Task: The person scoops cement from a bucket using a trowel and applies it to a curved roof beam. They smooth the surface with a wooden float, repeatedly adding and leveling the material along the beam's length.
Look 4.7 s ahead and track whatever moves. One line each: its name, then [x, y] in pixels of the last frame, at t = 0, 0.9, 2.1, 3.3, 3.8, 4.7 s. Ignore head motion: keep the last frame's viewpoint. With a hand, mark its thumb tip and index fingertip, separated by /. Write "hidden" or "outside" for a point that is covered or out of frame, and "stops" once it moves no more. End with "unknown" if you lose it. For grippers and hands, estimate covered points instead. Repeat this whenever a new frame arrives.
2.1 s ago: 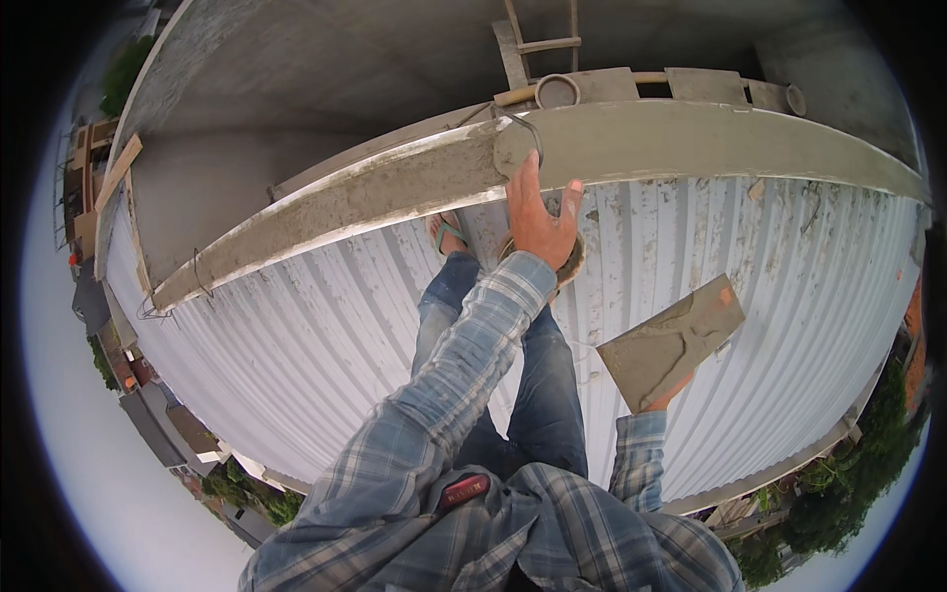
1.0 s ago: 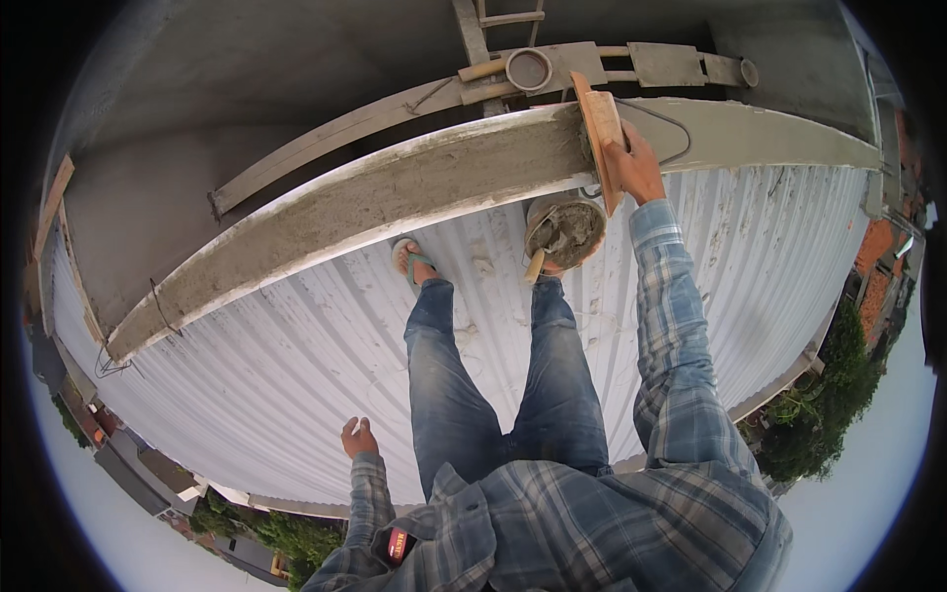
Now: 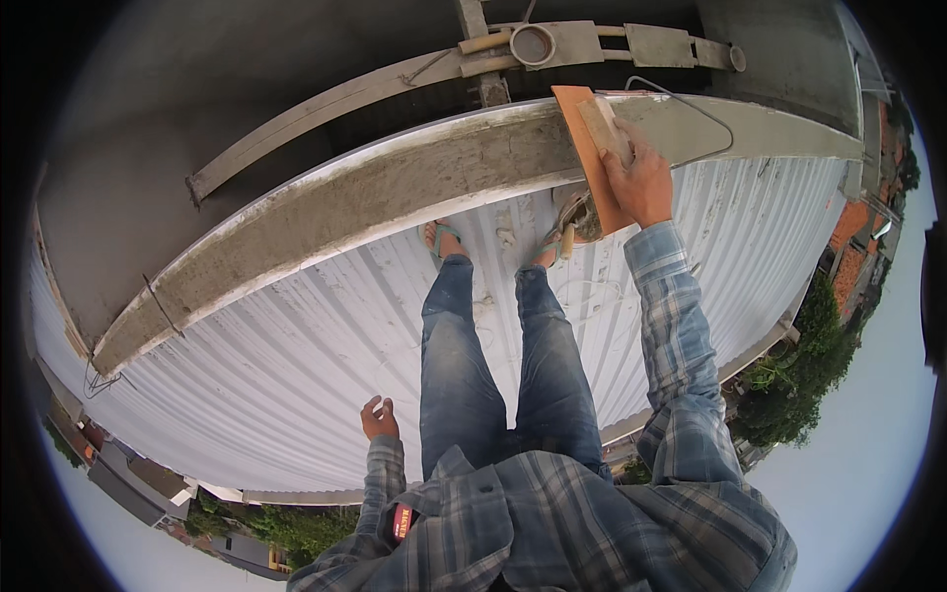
orange wooden plastering float: [595, 155] [552, 36] [782, 112] [601, 178] [561, 166] [515, 154]
left hand: [388, 401]/[378, 398] [391, 410]/[383, 406] [430, 425]/[419, 421] [401, 420]/[393, 418] [408, 424]/[401, 422] [395, 411]/[387, 408]
right hand: [607, 154]/[617, 124] [567, 28]/[576, 6] [784, 101]/[786, 99] [626, 190]/[634, 168] [591, 171]/[587, 146] [538, 169]/[549, 147]

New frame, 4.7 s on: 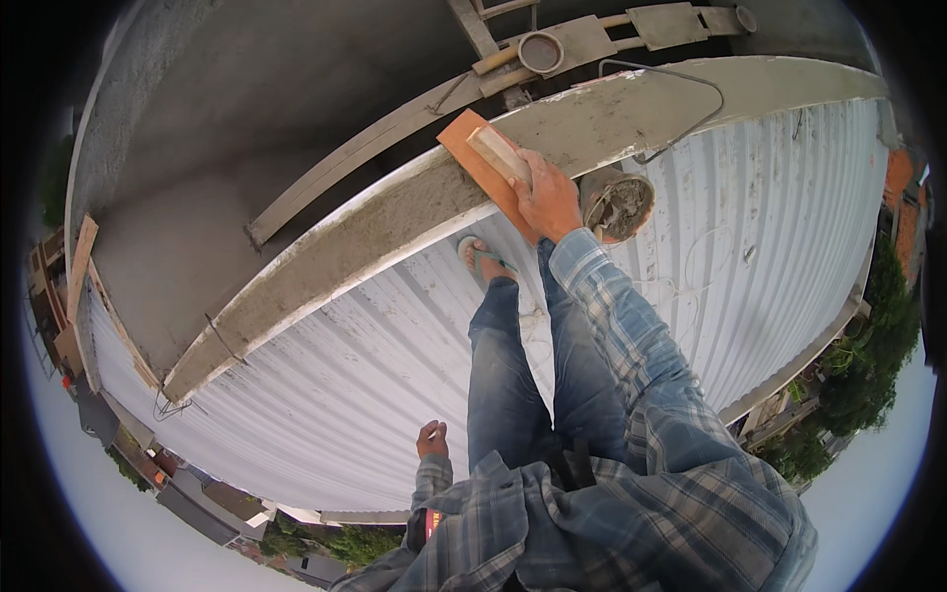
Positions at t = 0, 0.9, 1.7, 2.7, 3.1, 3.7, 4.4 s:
orange wooden plastering float: [491, 170] [600, 117] [618, 124] [511, 168] [589, 129] [584, 134] [533, 154]
left hand: [441, 424]/[435, 423] [432, 419]/[426, 416] [430, 408]/[422, 406] [428, 411]/[421, 409] [437, 418]/[430, 414] [441, 413]/[434, 411] [456, 427]/[451, 425]
right hand: [517, 179]/[523, 155] [623, 126]/[631, 109] [638, 146]/[648, 129] [538, 187]/[548, 161] [606, 148]/[619, 131] [604, 140]/[615, 121] [540, 164]/[554, 142]

